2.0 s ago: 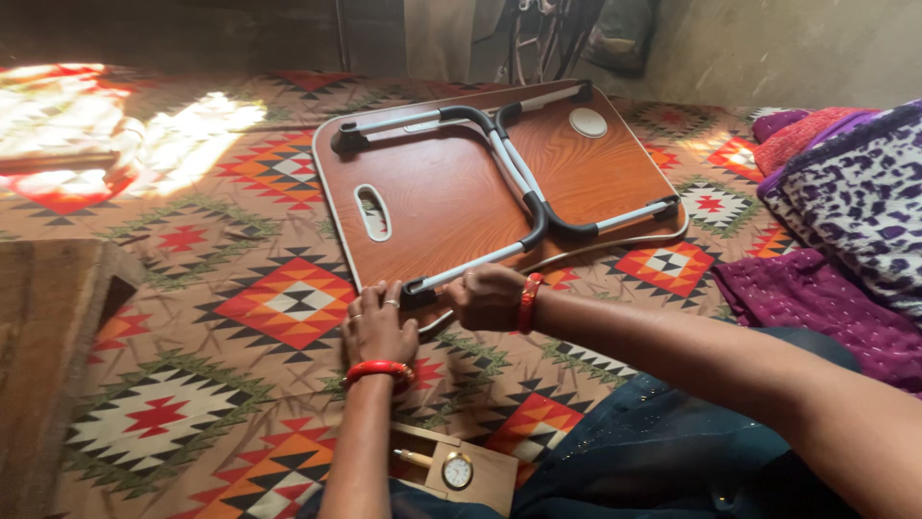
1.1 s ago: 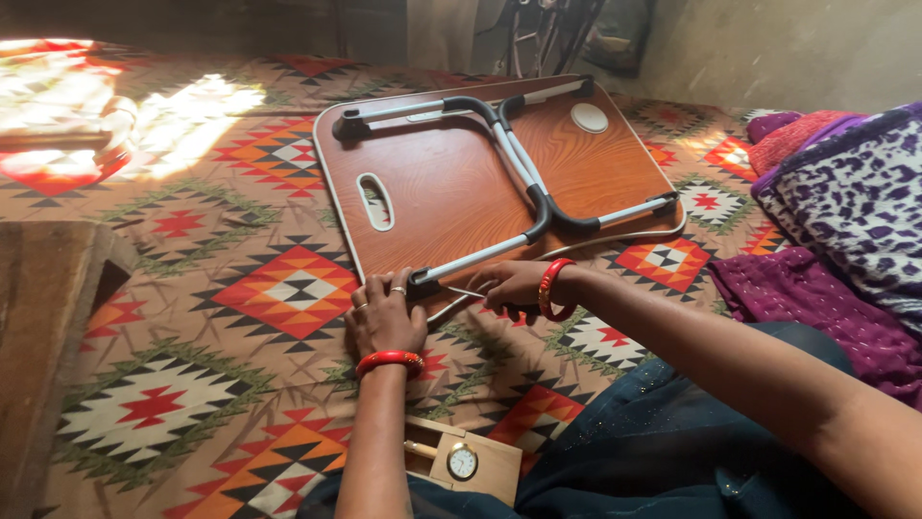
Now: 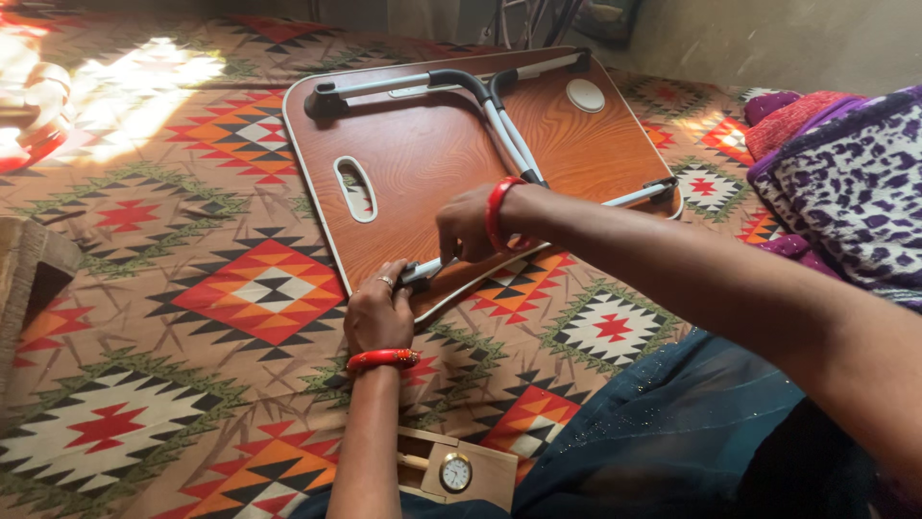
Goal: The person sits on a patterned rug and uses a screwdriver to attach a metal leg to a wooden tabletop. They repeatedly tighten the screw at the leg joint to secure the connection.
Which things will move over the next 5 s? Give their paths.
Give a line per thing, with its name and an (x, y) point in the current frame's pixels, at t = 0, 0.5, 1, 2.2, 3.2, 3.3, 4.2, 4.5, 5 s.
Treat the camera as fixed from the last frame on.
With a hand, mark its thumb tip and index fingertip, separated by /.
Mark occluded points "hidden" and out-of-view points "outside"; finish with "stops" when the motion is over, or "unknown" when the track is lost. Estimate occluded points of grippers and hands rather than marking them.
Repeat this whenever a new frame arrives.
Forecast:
screwdriver with thin metal shaft: (449, 257) (448, 279) (454, 273) (491, 284) (482, 277) (481, 275) (440, 188) (447, 191) (459, 195)
U-shaped metal table leg with black corners: (507, 140) (507, 140) (507, 140) (527, 141) (336, 15) (337, 11) (351, 14) (378, 9) (424, 8)
left hand: (404, 288)/(401, 259) (404, 288)/(401, 261) (405, 287)/(400, 260) (468, 271)/(455, 253) (430, 235)/(429, 264) (429, 235)/(431, 262) (431, 234)/(431, 245) (440, 232)/(435, 249) (350, 248)/(359, 212)
right hand: (466, 254)/(443, 268) (483, 293)/(473, 283) (471, 277)/(484, 277) (500, 286)/(502, 272) (494, 283)/(491, 271) (493, 282)/(491, 271) (402, 229)/(415, 208) (428, 220)/(437, 204) (444, 207)/(460, 209)

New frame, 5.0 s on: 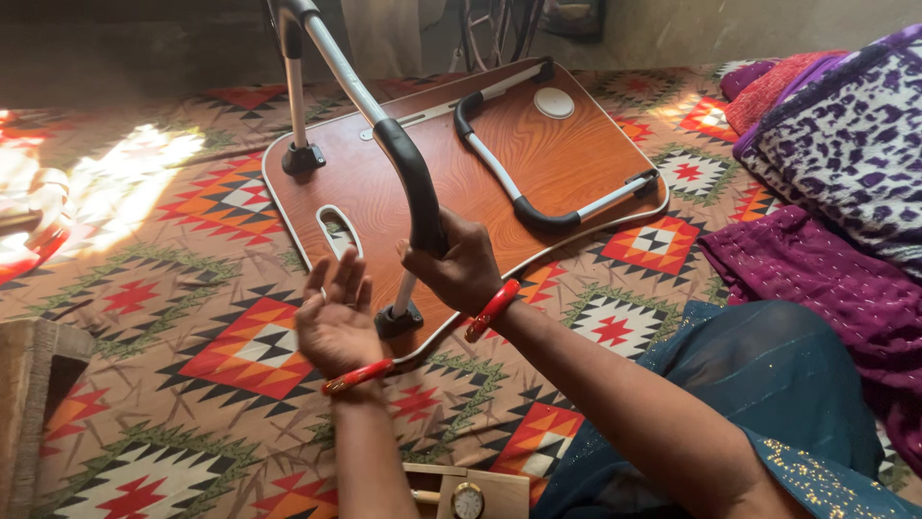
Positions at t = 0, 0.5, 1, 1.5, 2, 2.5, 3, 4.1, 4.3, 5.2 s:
screwdriver with thin metal shaft: (413, 233) (426, 234) (452, 300) (436, 291) (433, 291) (423, 287) (424, 292) (408, 270) (403, 268) (429, 274)
U-shaped metal table leg with black corners: (346, 69) (327, 78) (207, 114) (205, 110) (202, 109) (200, 106) (211, 113) (208, 106) (209, 105) (204, 115)
left hand: (320, 297)/(326, 260) (354, 253)/(390, 258) (316, 270)/(354, 304) (320, 266)/(356, 299) (320, 263)/(353, 294) (322, 267)/(348, 286) (321, 267)/(353, 297) (330, 268)/(354, 293) (331, 266)/(358, 299) (325, 270)/(353, 292)
right hand: (400, 247)/(417, 245) (383, 262)/(393, 238) (466, 312)/(452, 289) (444, 296)/(434, 288) (442, 291)/(432, 287) (434, 284)/(426, 285) (438, 301)/(442, 298) (424, 256)/(416, 264) (414, 253)/(406, 260) (437, 278)/(433, 274)

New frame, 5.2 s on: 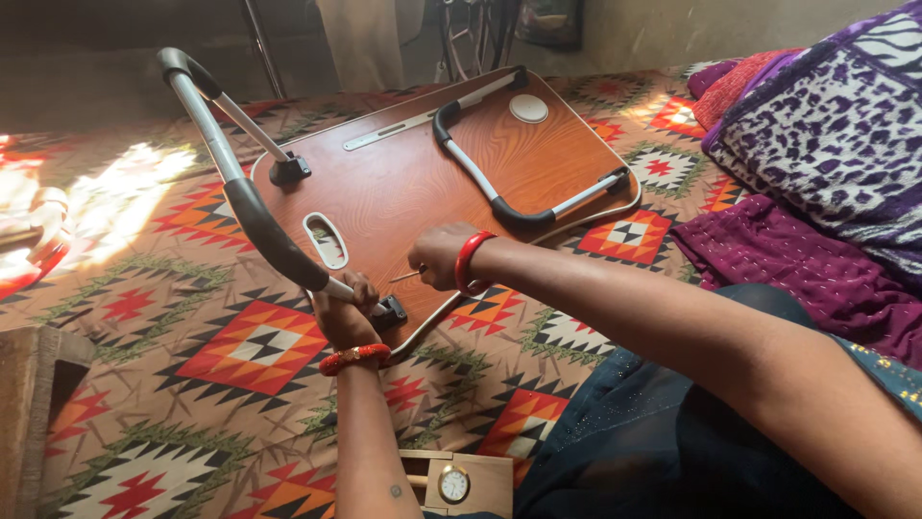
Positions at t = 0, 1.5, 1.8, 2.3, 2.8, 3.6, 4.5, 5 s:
screwdriver with thin metal shaft: (419, 271) (413, 285) (412, 291) (431, 297) (424, 303) (421, 306) stops
right hand: (427, 274)/(424, 271) (426, 284)/(431, 289) (428, 290)/(437, 289) (437, 301)/(435, 298) (431, 306)/(429, 303) (440, 308)/(440, 306) (431, 303)/(442, 302) (426, 297)/(430, 300)

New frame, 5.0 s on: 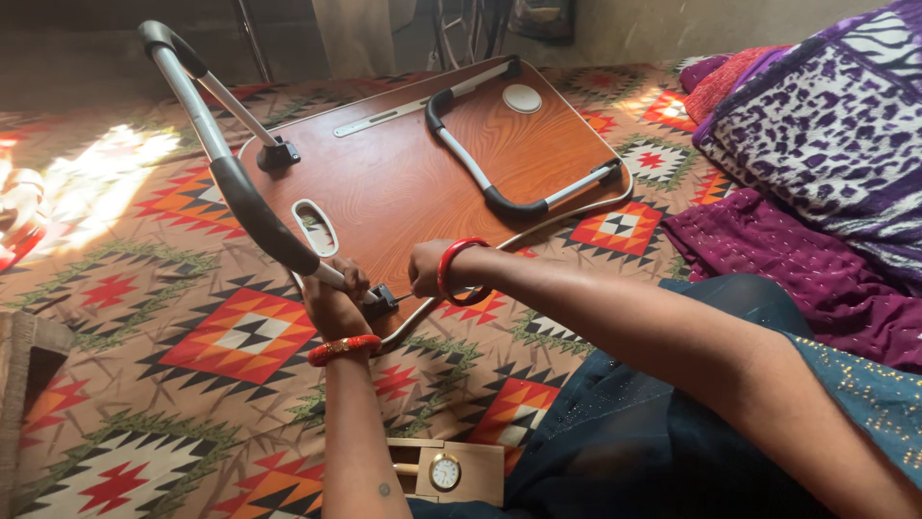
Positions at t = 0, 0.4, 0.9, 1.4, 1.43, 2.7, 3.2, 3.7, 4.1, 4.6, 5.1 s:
right hand: (421, 291)/(426, 294) (428, 286)/(437, 290) (427, 306)/(423, 302) (418, 286)/(433, 281) (417, 285)/(432, 279) (436, 313)/(427, 302) (437, 281)/(444, 280) (435, 288)/(445, 287) (433, 297)/(445, 297) (434, 295)/(430, 289) (414, 280)/(442, 284)

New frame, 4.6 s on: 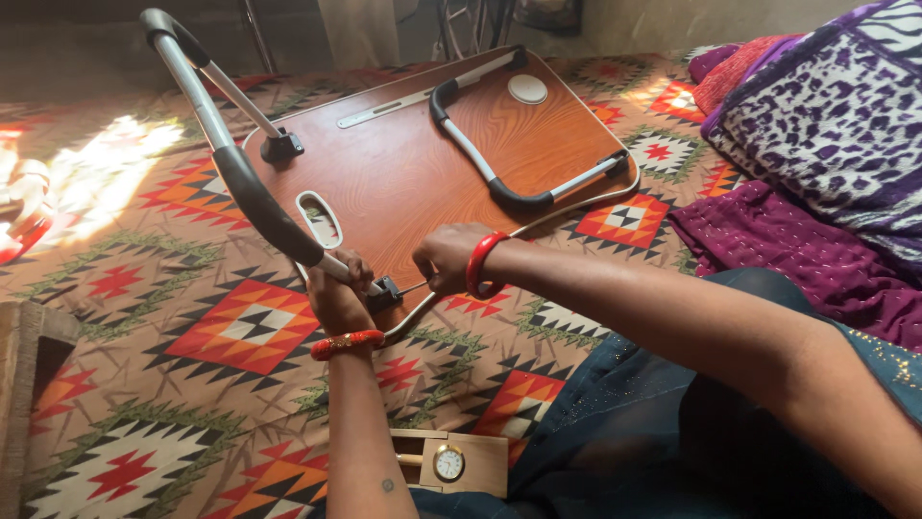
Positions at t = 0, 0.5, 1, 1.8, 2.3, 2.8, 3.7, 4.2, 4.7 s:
screwdriver with thin metal shaft: (426, 283) (421, 278) (419, 282) (416, 282) (406, 296) (435, 276) (413, 290) (426, 298) (428, 293)
U-shaped metal table leg with black corners: (193, 92) (186, 86) (189, 90) (188, 89) (188, 90) (191, 86) (188, 86) (175, 86) (149, 94)
left hand: (315, 254)/(343, 272) (315, 254)/(340, 272) (307, 247)/(341, 276) (308, 249)/(341, 275) (314, 252)/(337, 275) (317, 251)/(343, 267) (304, 251)/(336, 273) (301, 252)/(334, 274) (289, 259)/(333, 284)
right hand: (437, 286)/(434, 280) (417, 271)/(446, 275) (430, 275)/(450, 276) (427, 280)/(439, 287) (428, 295)/(434, 295) (439, 282)/(449, 274) (432, 294)/(433, 289) (432, 299)/(435, 302) (442, 304)/(447, 302)

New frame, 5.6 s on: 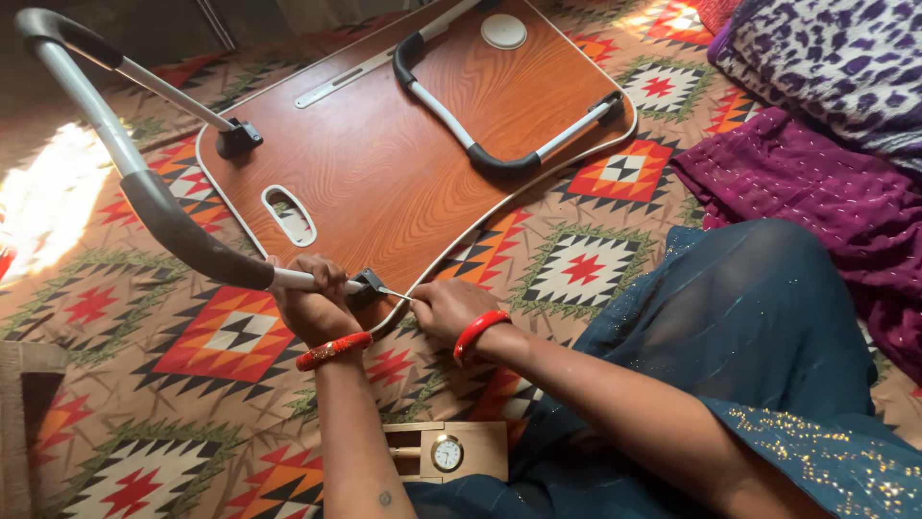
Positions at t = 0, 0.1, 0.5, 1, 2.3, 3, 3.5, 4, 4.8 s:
screwdriver with thin metal shaft: (409, 298) (407, 298) (408, 301) (408, 300) (409, 289) (405, 291) (386, 274) (399, 288) (401, 299)
U-shaped metal table leg with black corners: (89, 107) (79, 107) (82, 114) (78, 109) (72, 114) (69, 116) (65, 107) (69, 105) (79, 114)

